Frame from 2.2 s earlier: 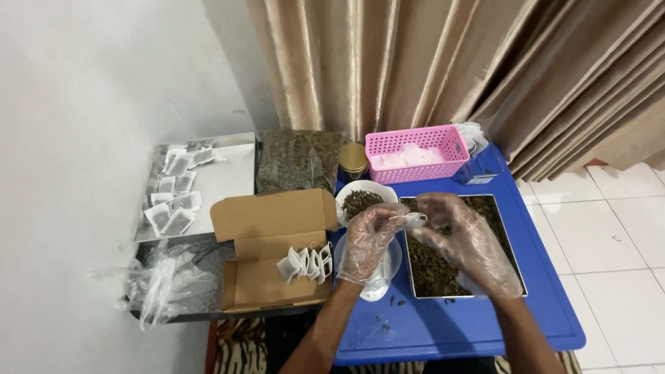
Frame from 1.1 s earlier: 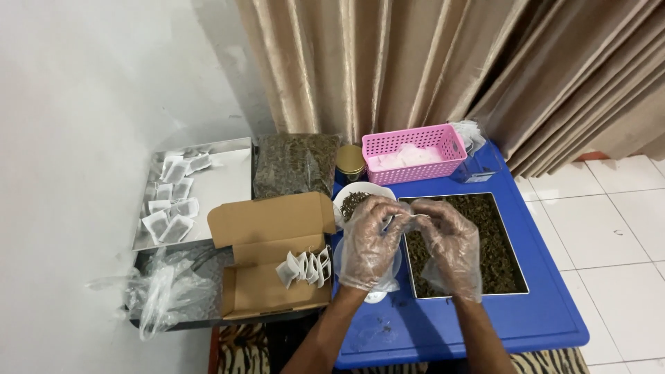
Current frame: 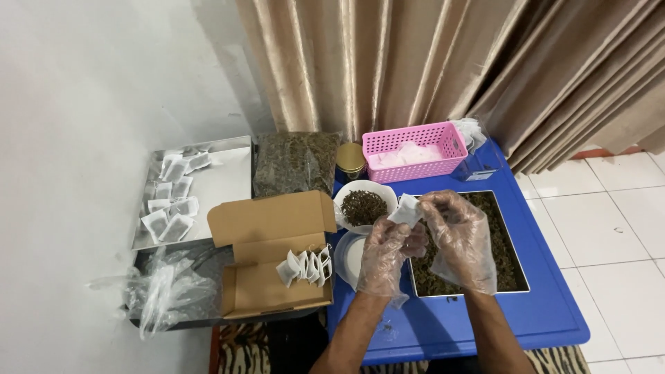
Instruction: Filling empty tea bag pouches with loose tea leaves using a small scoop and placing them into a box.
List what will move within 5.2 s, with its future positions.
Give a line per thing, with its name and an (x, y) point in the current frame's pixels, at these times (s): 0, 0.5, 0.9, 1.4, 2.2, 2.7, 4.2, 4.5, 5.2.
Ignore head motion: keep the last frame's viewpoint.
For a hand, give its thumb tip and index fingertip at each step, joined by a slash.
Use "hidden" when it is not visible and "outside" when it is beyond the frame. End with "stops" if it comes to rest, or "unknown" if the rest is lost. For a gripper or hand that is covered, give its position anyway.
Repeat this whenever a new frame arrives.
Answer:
white tea bag pouch: (405, 211) (405, 219) (404, 224) (405, 228) (397, 237) (398, 236) (407, 238) (409, 237) (411, 230)
left hand: (408, 227)/(402, 220) (411, 229)/(403, 217) (417, 223)/(410, 211) (410, 229)/(409, 221) (405, 240)/(399, 232) (405, 240)/(399, 232) (415, 245)/(412, 223) (419, 247)/(415, 221) (417, 227)/(414, 219)
right hand: (421, 203)/(419, 205) (414, 208)/(411, 207) (401, 209)/(400, 217) (405, 215)/(407, 222) (435, 222)/(427, 218) (429, 219)/(434, 214) (423, 237)/(417, 224) (422, 239)/(420, 222) (426, 227)/(422, 223)

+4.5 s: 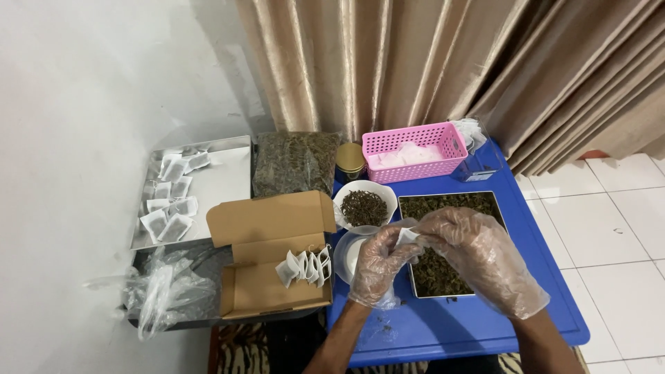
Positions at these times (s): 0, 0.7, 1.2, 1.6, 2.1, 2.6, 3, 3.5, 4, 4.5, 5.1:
white tea bag pouch: (407, 238) (410, 231) (413, 226) (417, 227) (419, 225) (410, 231) (408, 235) (380, 245) (367, 254) stops
left hand: (418, 248)/(414, 222) (416, 228)/(413, 220) (413, 224)/(409, 216) (410, 220)/(404, 214) (414, 220)/(406, 217) (424, 238)/(416, 224) (423, 240)/(417, 225) (424, 322)/(429, 323) (423, 328)/(427, 329) (418, 325)/(423, 322) (415, 321)/(421, 320)
right hand: (421, 240)/(419, 223) (425, 228)/(421, 224) (416, 229)/(417, 206) (393, 240)/(391, 227) (412, 232)/(412, 211) (414, 228)/(414, 224) (411, 232)/(412, 229) (384, 240)/(382, 238) (368, 246)/(368, 242) (392, 217)/(392, 209) (383, 225)/(382, 217)

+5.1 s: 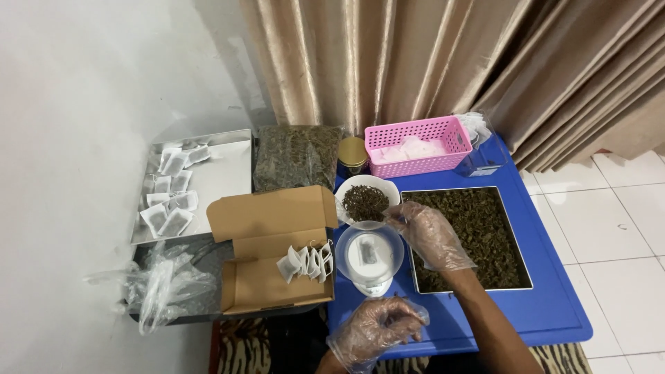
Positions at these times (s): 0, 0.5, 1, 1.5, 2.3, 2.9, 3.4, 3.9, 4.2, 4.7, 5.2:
white tea bag pouch: (368, 250) (368, 250) (368, 250) (367, 252) (368, 249) (381, 244) (393, 237) (397, 235) stops
left hand: (419, 321)/(425, 320) (420, 322)/(425, 320) (420, 323)/(425, 319) (416, 319)/(422, 313) (406, 296)/(415, 294) (395, 280)/(397, 268) (401, 239)/(419, 232) (419, 239)/(410, 225) (414, 237)/(410, 231) stops
right hand: (386, 222)/(386, 214) (371, 239)/(369, 227) (370, 247)/(376, 235) (375, 243)/(374, 244) (367, 259)/(370, 253) (388, 227)/(376, 240) (405, 230)/(396, 216) (402, 225)/(396, 226) (404, 224)/(398, 224) (401, 227)/(399, 226) (410, 233)/(401, 225)

